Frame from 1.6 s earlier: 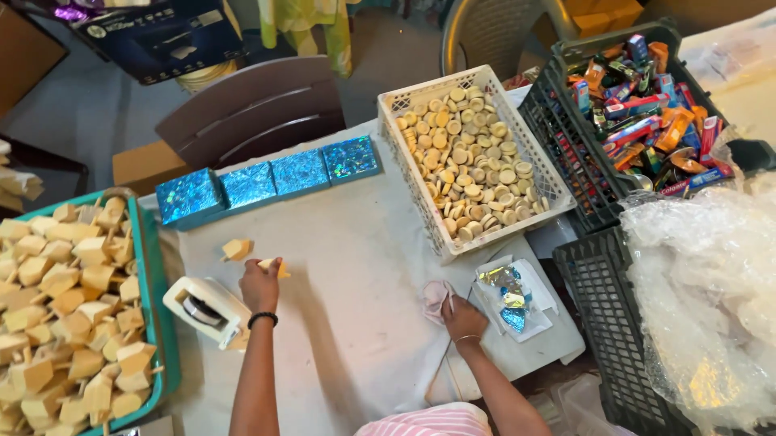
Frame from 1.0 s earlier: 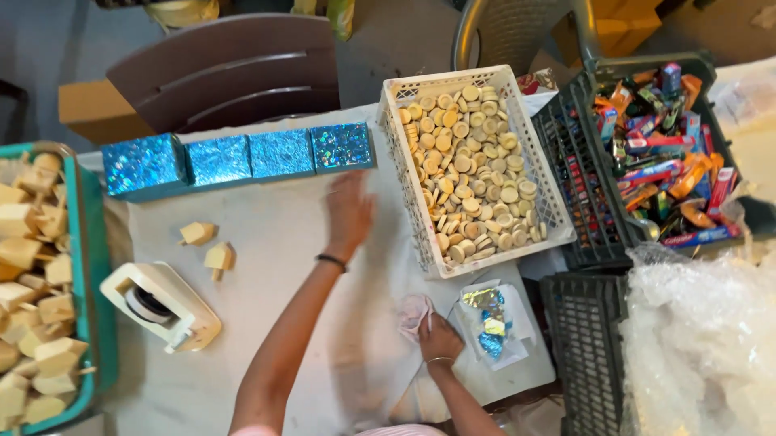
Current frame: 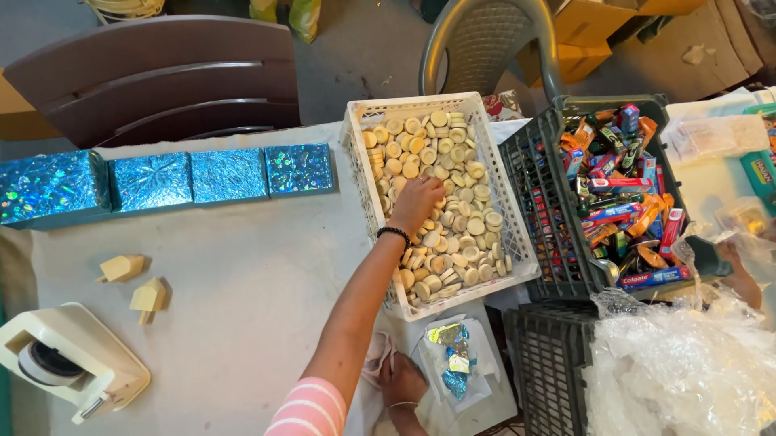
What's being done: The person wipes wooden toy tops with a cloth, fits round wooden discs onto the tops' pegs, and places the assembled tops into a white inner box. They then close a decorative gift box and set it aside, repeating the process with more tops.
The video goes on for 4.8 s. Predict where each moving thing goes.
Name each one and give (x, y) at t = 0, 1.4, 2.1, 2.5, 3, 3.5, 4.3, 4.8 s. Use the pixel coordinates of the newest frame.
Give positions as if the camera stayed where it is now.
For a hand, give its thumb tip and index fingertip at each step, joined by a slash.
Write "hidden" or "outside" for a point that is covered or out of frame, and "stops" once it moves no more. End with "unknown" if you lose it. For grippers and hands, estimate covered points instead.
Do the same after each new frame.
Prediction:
yellowish round wooden disc: hidden hidden hidden hidden hidden (316, 289) (242, 301) (242, 301)
left hand: (435, 204)/(440, 198) (421, 162)/(432, 166) (440, 232)/(451, 223) (434, 196)/(441, 175) (426, 210)/(424, 210) (308, 318)/(298, 313) (189, 318)/(190, 307) (176, 281)/(138, 253)
right hand: (388, 357)/(393, 366) (388, 354)/(394, 363) (387, 356)/(394, 364) (388, 355)/(394, 365) (386, 349)/(391, 357) (392, 344)/(401, 347) stops

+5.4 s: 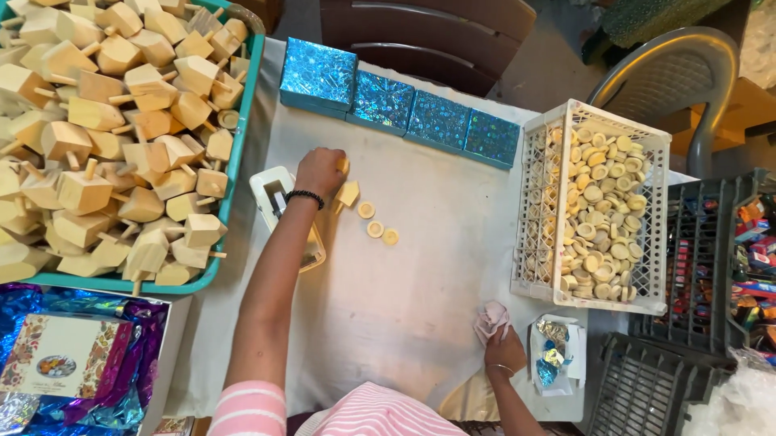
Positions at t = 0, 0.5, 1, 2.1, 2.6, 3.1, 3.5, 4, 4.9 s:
pink cloth: (491, 320) (491, 319) (490, 317) (492, 321) (491, 310) (490, 311) (487, 312) (430, 279) (421, 286)
wooden toy top: (342, 165) (340, 175) hidden hidden (326, 176) stops
wooden toy top: (348, 194) (348, 194) (353, 190) (353, 152) (344, 176) stops
round wooden disc: (366, 210) (366, 210) (366, 210) (366, 210) (366, 210) (366, 210) (356, 220) (396, 261) (421, 271)
round wooden disc: (375, 229) (375, 229) (375, 229) (375, 229) (380, 257) (388, 294) (385, 307) stops
left hand: (336, 169)/(342, 160) (340, 186)/(340, 162) (342, 214)/(358, 165) (342, 161)/(351, 138) (392, 254)/(392, 241) (387, 283)/(382, 279) (364, 265)/(359, 240) (406, 300)/(403, 281) (400, 260)/(402, 259)
right hand: (502, 325)/(504, 331) (502, 322)/(503, 330) (502, 322)/(503, 331) (502, 325)/(506, 328) (502, 312)/(501, 313) (501, 312)/(501, 313) (499, 312)/(500, 315) (432, 290)/(435, 275) (426, 293)/(427, 281)

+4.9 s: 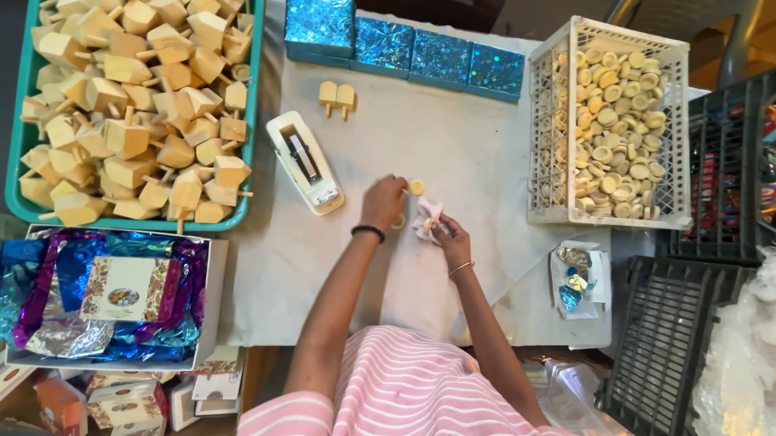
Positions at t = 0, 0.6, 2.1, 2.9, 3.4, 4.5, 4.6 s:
pink cloth: (427, 219) (422, 214) (425, 217) (422, 218) (454, 236) (425, 213) (427, 215)
round wooden disc: (430, 223) (419, 222) (422, 229) (423, 228) (474, 218) (449, 218) (449, 218)
round wooden disc: (398, 222) (398, 222) (398, 222) (398, 222) (385, 222) (425, 230) (426, 228)
left hand: (403, 191)/(405, 190) (416, 223)/(416, 215) (419, 235)/(420, 225) (419, 236)/(418, 225) (394, 239)/(385, 214) (428, 228)/(424, 211) (429, 231)/(421, 201)
right hand: (432, 224)/(433, 215) (424, 223)/(428, 215) (427, 235)/(432, 228) (430, 232)/(428, 229) (478, 227)/(477, 230) (433, 231)/(435, 220) (433, 231)/(436, 220)

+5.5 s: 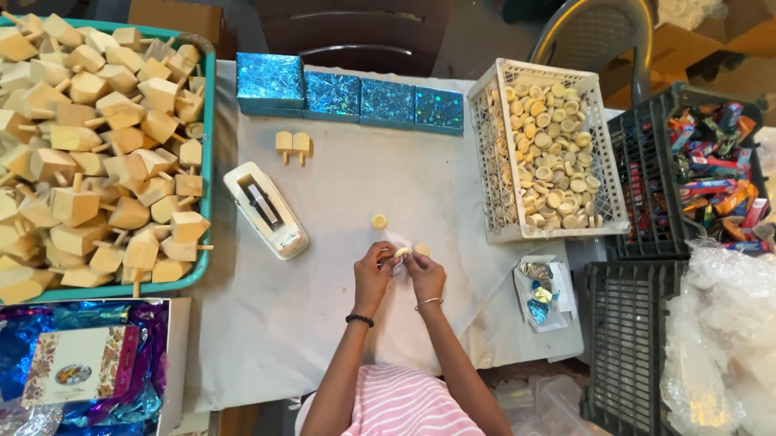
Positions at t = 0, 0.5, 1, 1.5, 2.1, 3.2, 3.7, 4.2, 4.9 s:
pink cloth: (399, 248) (420, 266) (432, 259) (407, 239) (396, 248) (410, 245) (422, 239) (422, 215) (438, 228)
round wooden disc: (401, 253) (389, 242) (377, 231) stops
yellowish round wooden disc: (378, 220) (378, 220) (381, 226) (404, 250) (410, 248) hidden hidden (406, 228) (406, 228)
left hand: (395, 258)/(393, 248) (381, 241)/(373, 221) (376, 232)/(376, 221) (400, 258)/(401, 240) (399, 255)/(402, 245) outside unknown
right hand: (407, 256)/(413, 250) (426, 260)/(435, 263) (435, 247)/(445, 252) (411, 248)/(416, 237) (412, 254)/(405, 250) (416, 245)/(414, 240) (435, 225)/(433, 225) (417, 216)/(433, 202) (320, 245)/(331, 226)

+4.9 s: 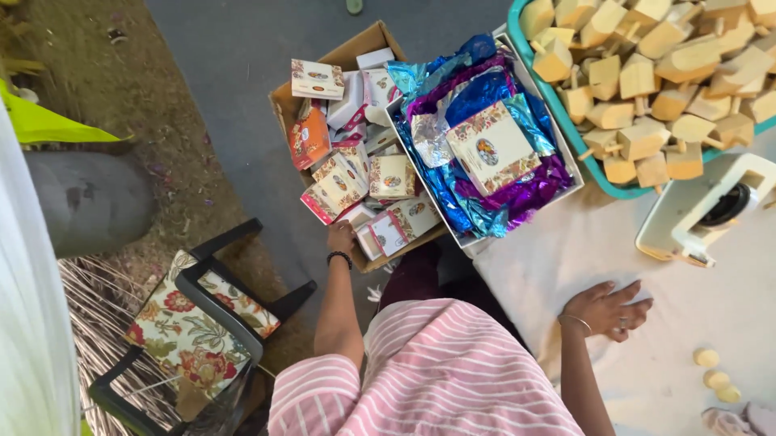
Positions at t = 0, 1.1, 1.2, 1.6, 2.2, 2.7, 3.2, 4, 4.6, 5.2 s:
pink cloth: (731, 423) (731, 423) (731, 423) (731, 423) (731, 423) (731, 423) (731, 423) (731, 423) (731, 423) (695, 431)
floral gift box lid: hidden hidden hidden hidden hidden (586, 359) (586, 336) (586, 336) (586, 336) (595, 341)
left hand: (351, 222)/(352, 218) (347, 154)/(357, 137) (346, 154)/(355, 143) (340, 171)/(338, 155) (382, 234)/(384, 220) (607, 343)/(594, 323) (629, 330)/(646, 323) (654, 380)/(665, 383) (675, 256)/(681, 256) (545, 322)/(628, 306)
right hand: (615, 282)/(642, 283) (618, 283)/(648, 284) (617, 286)/(647, 286) (602, 285)/(636, 283) (567, 318)/(577, 309) (624, 401)/(644, 402) (622, 395)/(647, 397) (619, 386)/(642, 392) (623, 396)/(644, 396) (640, 393)/(675, 415)

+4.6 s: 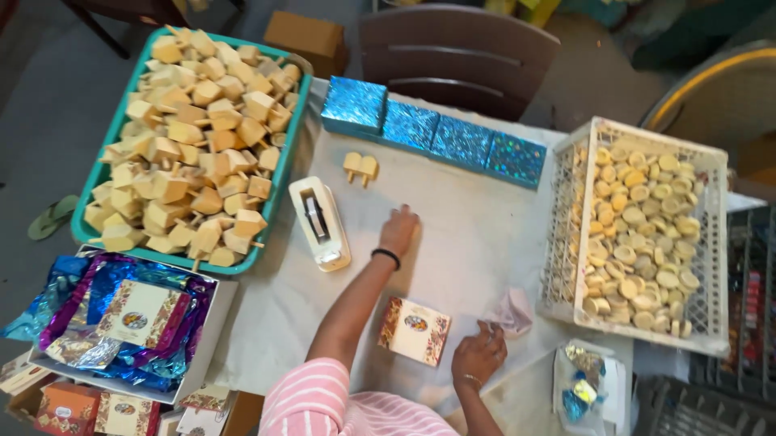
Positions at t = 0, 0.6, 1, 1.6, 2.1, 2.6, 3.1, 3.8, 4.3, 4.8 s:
pink cloth: (510, 312) (512, 313) (506, 304) (467, 311) (466, 309) (467, 308) (459, 318) (435, 314) (414, 267) (408, 258)
floral gift box lid: (415, 331) (421, 324) (417, 325) (435, 243) (468, 246) (480, 208) (427, 275) (415, 267) (422, 272) (424, 272)
white inner box: hidden hidden hidden (429, 238) (444, 229) (460, 220) stops
left hand: (407, 228)/(412, 224) (379, 350)/(405, 284) (383, 342)/(407, 286) (433, 262)/(412, 213) (461, 269)/(475, 222) (477, 222)/(479, 181) (415, 234)/(421, 259) (402, 303)/(393, 247) stops
right hand: (475, 337)/(481, 323) (484, 321)/(510, 311) (485, 305)/(490, 303) (470, 318)/(474, 315) (433, 317)/(439, 317) (434, 319)/(440, 319) (431, 317)/(442, 314) (445, 311)/(452, 301) (407, 279)/(403, 266) (401, 263)/(399, 256)

